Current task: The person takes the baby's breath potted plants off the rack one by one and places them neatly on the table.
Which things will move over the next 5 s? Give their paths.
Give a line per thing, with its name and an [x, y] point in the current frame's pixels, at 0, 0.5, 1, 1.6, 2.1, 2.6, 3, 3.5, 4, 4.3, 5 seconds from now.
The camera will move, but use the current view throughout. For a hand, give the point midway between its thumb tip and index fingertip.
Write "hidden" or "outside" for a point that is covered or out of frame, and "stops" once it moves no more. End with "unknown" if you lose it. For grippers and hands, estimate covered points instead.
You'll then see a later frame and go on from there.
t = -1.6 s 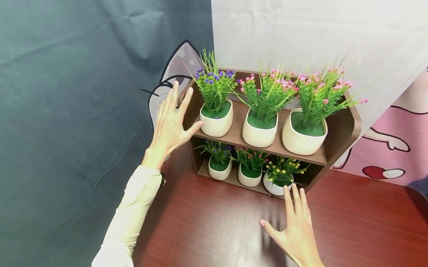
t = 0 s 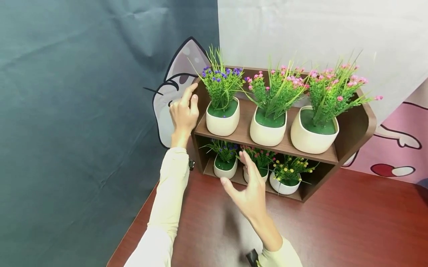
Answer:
purple flower plant in cream pot: [222, 105] [222, 105] [222, 105] [220, 113] [212, 150] [226, 186] [255, 209] [303, 230] [337, 233] [341, 224] [338, 202]
right hand: [233, 165] [223, 126] [222, 113] [223, 127] [217, 161] [233, 196] [260, 217] [307, 244] [342, 250] [346, 242] [340, 214]

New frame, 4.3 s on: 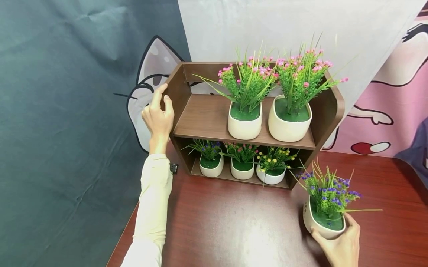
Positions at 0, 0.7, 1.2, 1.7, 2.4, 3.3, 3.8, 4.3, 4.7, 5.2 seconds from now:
purple flower plant in cream pot: [326, 207] [321, 185] [316, 176] stops
pink flower plant in narrow cream pot: [245, 105] [245, 105] [245, 105] [245, 105] [245, 105] [245, 105] [245, 105] [245, 105] [244, 109] [244, 119]
right hand: [331, 223] [324, 197] [316, 185] [316, 184] [316, 177] [252, 134] [247, 122] [245, 119] [245, 124] [246, 136]

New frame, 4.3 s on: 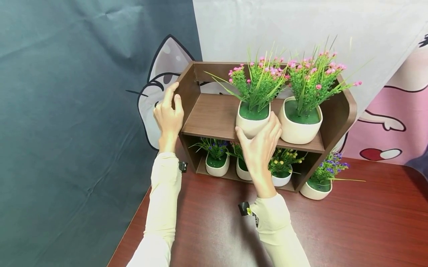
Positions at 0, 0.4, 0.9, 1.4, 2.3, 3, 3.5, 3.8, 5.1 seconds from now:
pink flower plant in narrow cream pot: [255, 105] [253, 109] [253, 120] [257, 137] [273, 187] [323, 222] [347, 225] [356, 221] [353, 184]
right hand: [254, 119] [254, 125] [255, 136] [260, 156] [276, 204] [321, 238] [348, 243] [359, 238] [354, 199]

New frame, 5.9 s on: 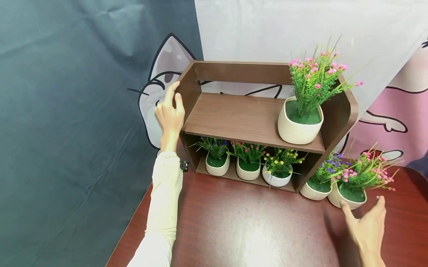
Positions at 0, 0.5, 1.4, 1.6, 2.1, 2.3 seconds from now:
right hand: [366, 200] [365, 185] [307, 133] [305, 126] [307, 121] unknown

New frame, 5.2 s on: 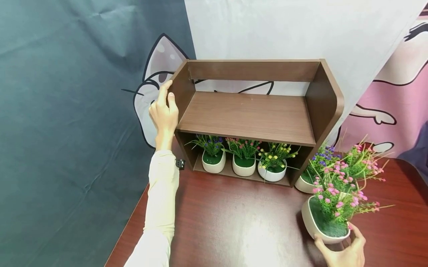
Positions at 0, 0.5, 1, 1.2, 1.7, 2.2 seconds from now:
pink flower plant in wide cream pot: [331, 211] [364, 219] [382, 212] [389, 209] [386, 192] [383, 182]
right hand: [337, 232] [367, 238] unknown

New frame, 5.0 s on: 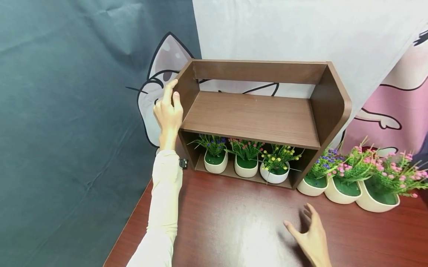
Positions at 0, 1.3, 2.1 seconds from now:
yellow flower plant in round white pot: [276, 165] [277, 165] [276, 181]
right hand: [298, 213] [279, 173] [278, 189]

